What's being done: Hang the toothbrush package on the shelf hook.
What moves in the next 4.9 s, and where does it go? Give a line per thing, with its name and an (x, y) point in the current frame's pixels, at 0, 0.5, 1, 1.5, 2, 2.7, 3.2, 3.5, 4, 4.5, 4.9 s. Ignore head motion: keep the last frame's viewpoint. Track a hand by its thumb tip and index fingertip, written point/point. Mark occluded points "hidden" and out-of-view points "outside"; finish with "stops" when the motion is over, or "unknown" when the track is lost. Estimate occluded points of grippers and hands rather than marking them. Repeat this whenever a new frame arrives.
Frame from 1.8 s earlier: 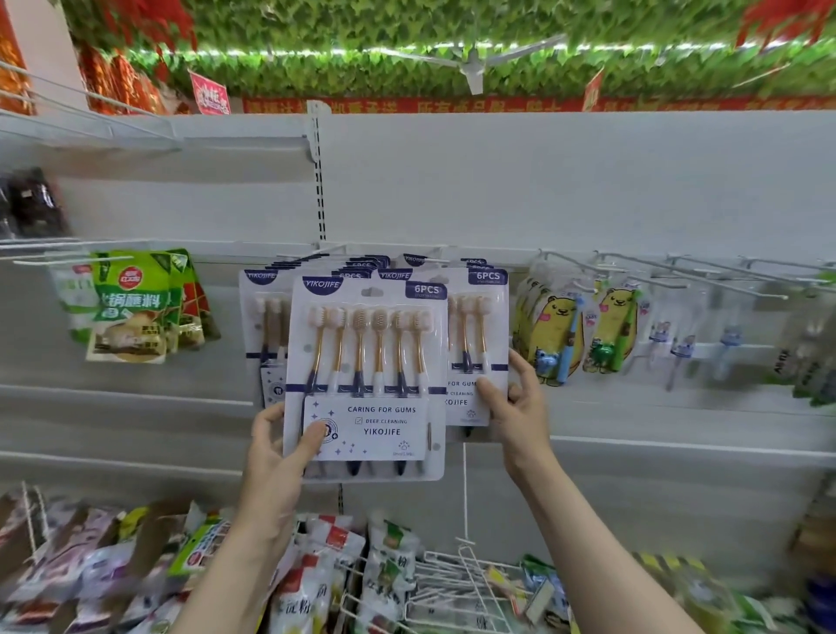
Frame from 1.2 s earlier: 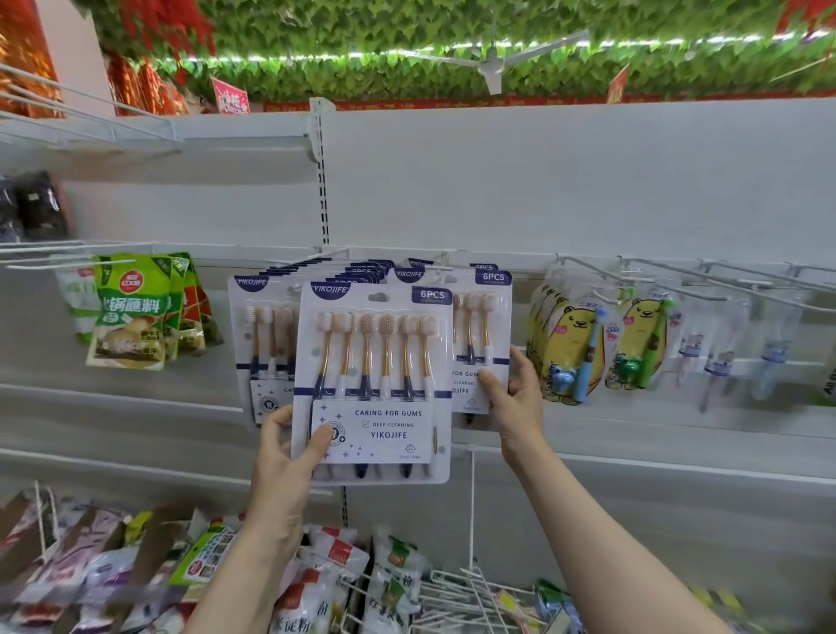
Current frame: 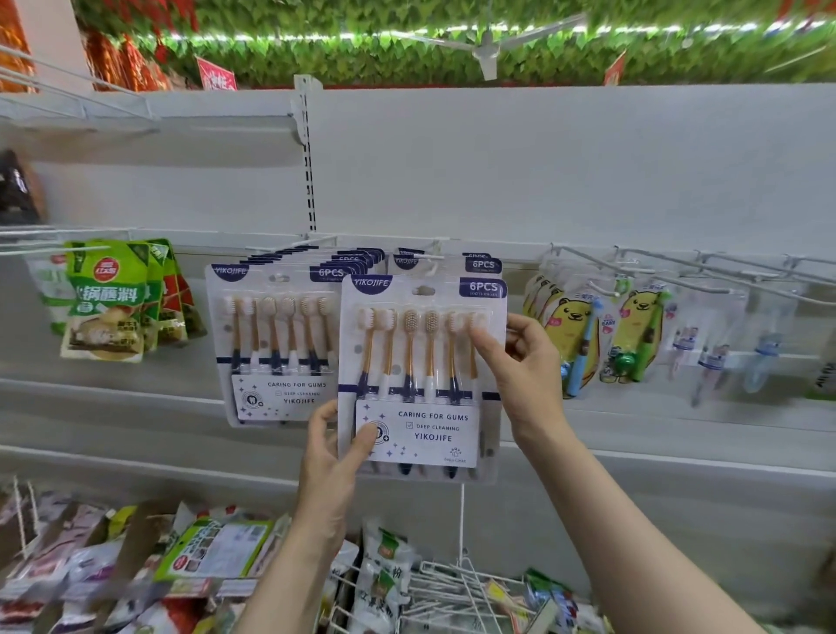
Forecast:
six-pack of toothbrushes: (421, 376) (434, 356) (436, 336) (434, 328) (430, 330) (441, 332) stops
left hand: (386, 421)/(353, 397) (396, 400)/(376, 384) (401, 376)/(377, 363) (403, 367)/(380, 354) (405, 371)/(367, 367) (575, 472)/(548, 396) outside unknown
right hand: (474, 330)/(489, 320) (477, 305)/(492, 299) (470, 298)/(491, 288) (469, 294)/(490, 286) (470, 319)/(500, 313) (666, 448)/(666, 400) outside unknown

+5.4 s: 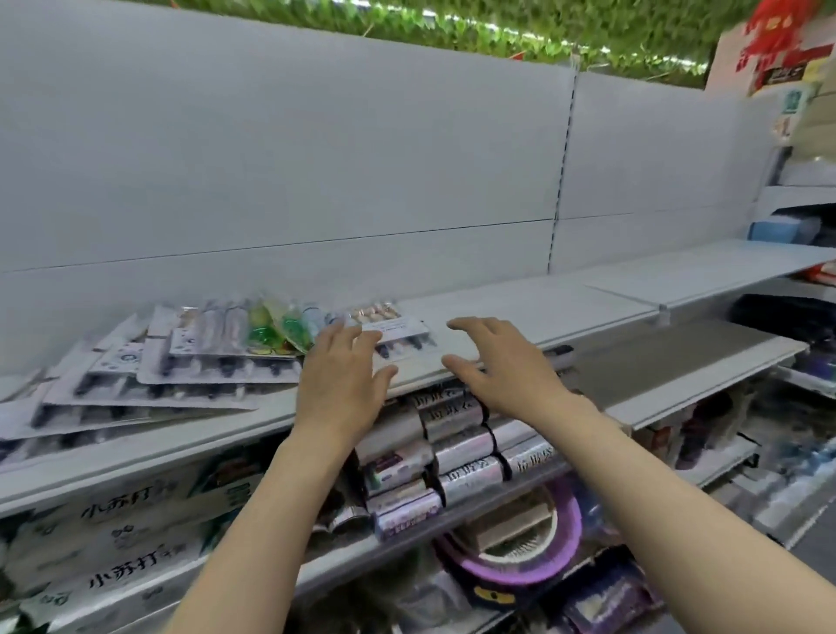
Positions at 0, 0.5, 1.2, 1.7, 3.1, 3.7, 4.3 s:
blue toothbrush in clear case: hidden (344, 328) (371, 307) (373, 291) hidden hidden hidden
left hand: (390, 369)/(373, 337) (342, 320)/(295, 319) (334, 320)/(299, 324) (321, 309)/(302, 296) unknown
right hand: (446, 354)/(451, 316) (355, 316)/(346, 299) (360, 299)/(360, 284) (368, 285)/(369, 264) unknown

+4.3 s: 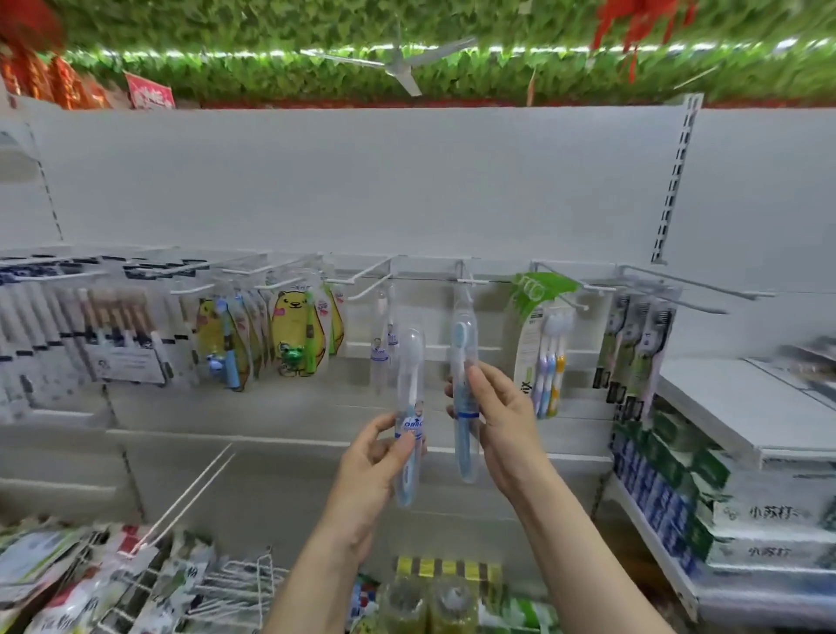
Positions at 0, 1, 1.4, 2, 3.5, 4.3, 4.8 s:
blue toothbrush in clear case: (465, 396) (458, 355) (461, 348) (451, 315) hidden hidden hidden
blue toothbrush in clear case: (410, 413) (423, 372) (420, 373) (455, 388) (463, 356) (459, 348) (459, 348)
left hand: (419, 437)/(411, 416) (428, 387)/(424, 372) (424, 388)/(421, 373) (456, 417)/(450, 392) (460, 377)/(457, 364) (480, 445)/(462, 416) (816, 489)/(753, 418)
right hand: (468, 374)/(457, 366) (462, 336)/(447, 341) (465, 329)/(451, 335) (457, 337)/(456, 332) (460, 318)/(466, 315) (497, 405)/(513, 393) outside

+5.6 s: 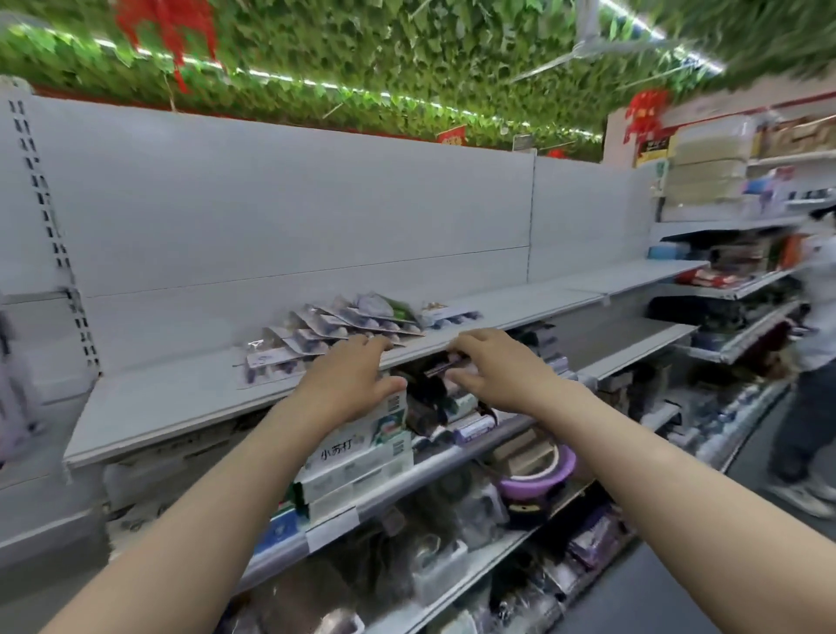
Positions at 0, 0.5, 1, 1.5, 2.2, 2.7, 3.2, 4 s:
blue toothbrush in clear case: hidden (424, 318) (424, 318) (416, 318) (413, 295) (426, 289) (428, 284) (441, 291)
pink toothbrush in clear case: hidden hidden (377, 290) (377, 290) (377, 290) (365, 295) (394, 265) (375, 309)
left hand: (406, 378)/(391, 340) (435, 313)/(413, 301) (429, 311)/(402, 310) (420, 308)/(395, 297) (404, 295)/(375, 296) (379, 314)/(363, 310) (400, 281)/(376, 283) (395, 330)/(380, 336)
right hand: (447, 368)/(449, 345) (479, 316)/(478, 310) (431, 307)/(418, 304) (408, 306)/(404, 304) (418, 298)/(406, 286) (428, 290)/(410, 283) (427, 288)/(410, 278) (431, 305)/(413, 294)

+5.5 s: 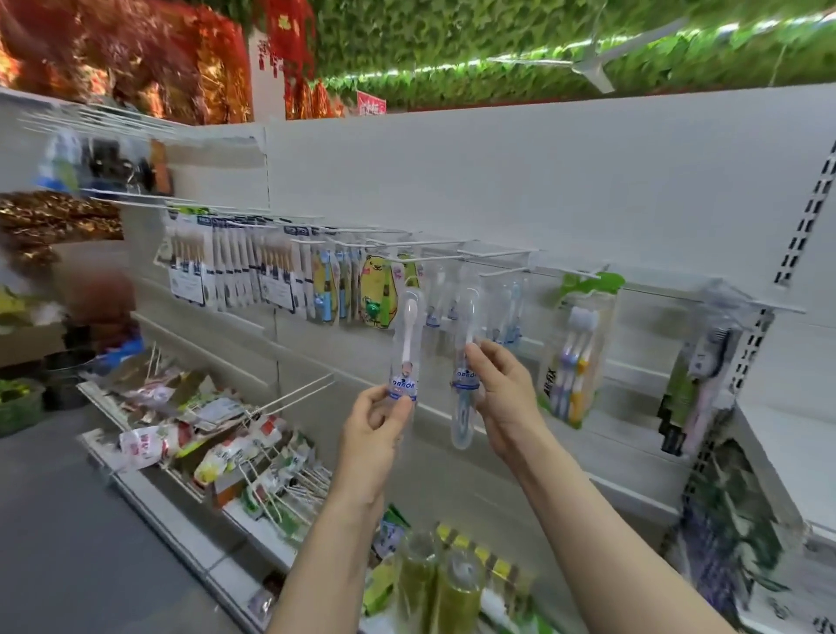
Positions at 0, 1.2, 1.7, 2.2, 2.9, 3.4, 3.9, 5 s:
blue toothbrush in clear case: (466, 366) (489, 315) (489, 315) (489, 315) (489, 315) (489, 315) (489, 315) hidden
pink toothbrush in clear case: (406, 359) (389, 341) (375, 327) (392, 319) (418, 310) (421, 314) (421, 314) hidden
left hand: (409, 396)/(402, 385) (388, 361)/(392, 350) (379, 350)/(381, 340) (393, 342)/(397, 333) (414, 335)/(419, 327) (408, 388)/(407, 370) (574, 477)/(570, 414) outside
right hand: (464, 348)/(464, 346) (414, 302)/(424, 304) (377, 289)/(389, 289) (397, 288)/(401, 286) (418, 284)/(427, 290) (438, 364)/(451, 374) (696, 501)/(732, 460) unknown

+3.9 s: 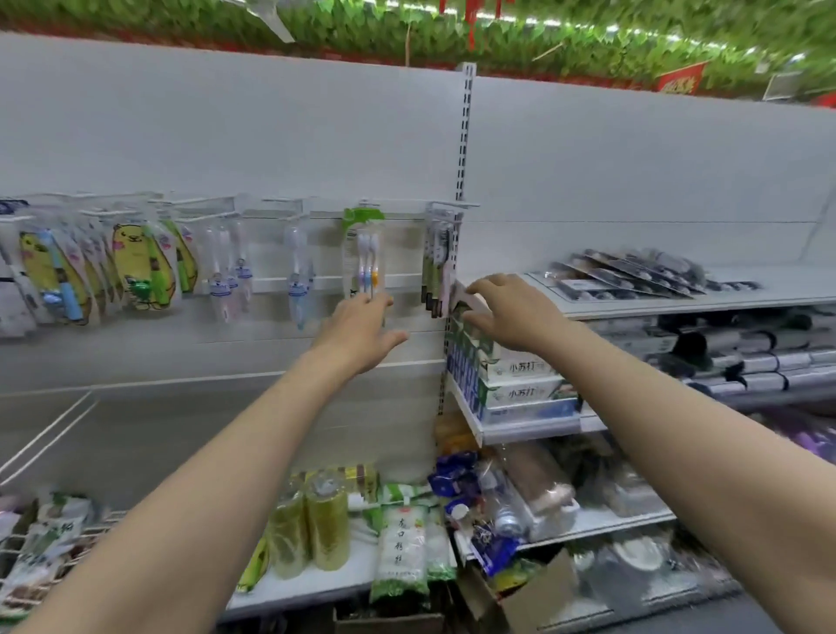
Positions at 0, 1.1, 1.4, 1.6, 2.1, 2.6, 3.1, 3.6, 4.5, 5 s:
pink toothbrush in clear case: hidden hidden hidden hidden (676, 251) (675, 240) (678, 239) (679, 239) (669, 240) (687, 236)
yellow bear pack with green toothbrush: hidden (672, 269) (672, 269) (672, 269) (667, 268) (664, 266) (667, 268) (666, 260) (676, 240) (678, 236)
left hand: (409, 330)/(391, 299) (713, 279)/(694, 256) (702, 270)/(677, 253) (695, 263)/(678, 255) (679, 256)/(668, 252) (678, 249)/(661, 241) (679, 250)/(665, 240) (679, 250)/(667, 240) (672, 253)/(657, 257) (691, 257)/(684, 262)
right hand: (465, 312)/(471, 289) (781, 278)/(778, 259) (758, 269)/(755, 258) (730, 264)/(722, 260) (690, 264)/(675, 262) (689, 261)/(671, 254) (689, 265)/(668, 251) (690, 273)/(677, 243) (702, 255)/(691, 244) (705, 255)/(698, 250)

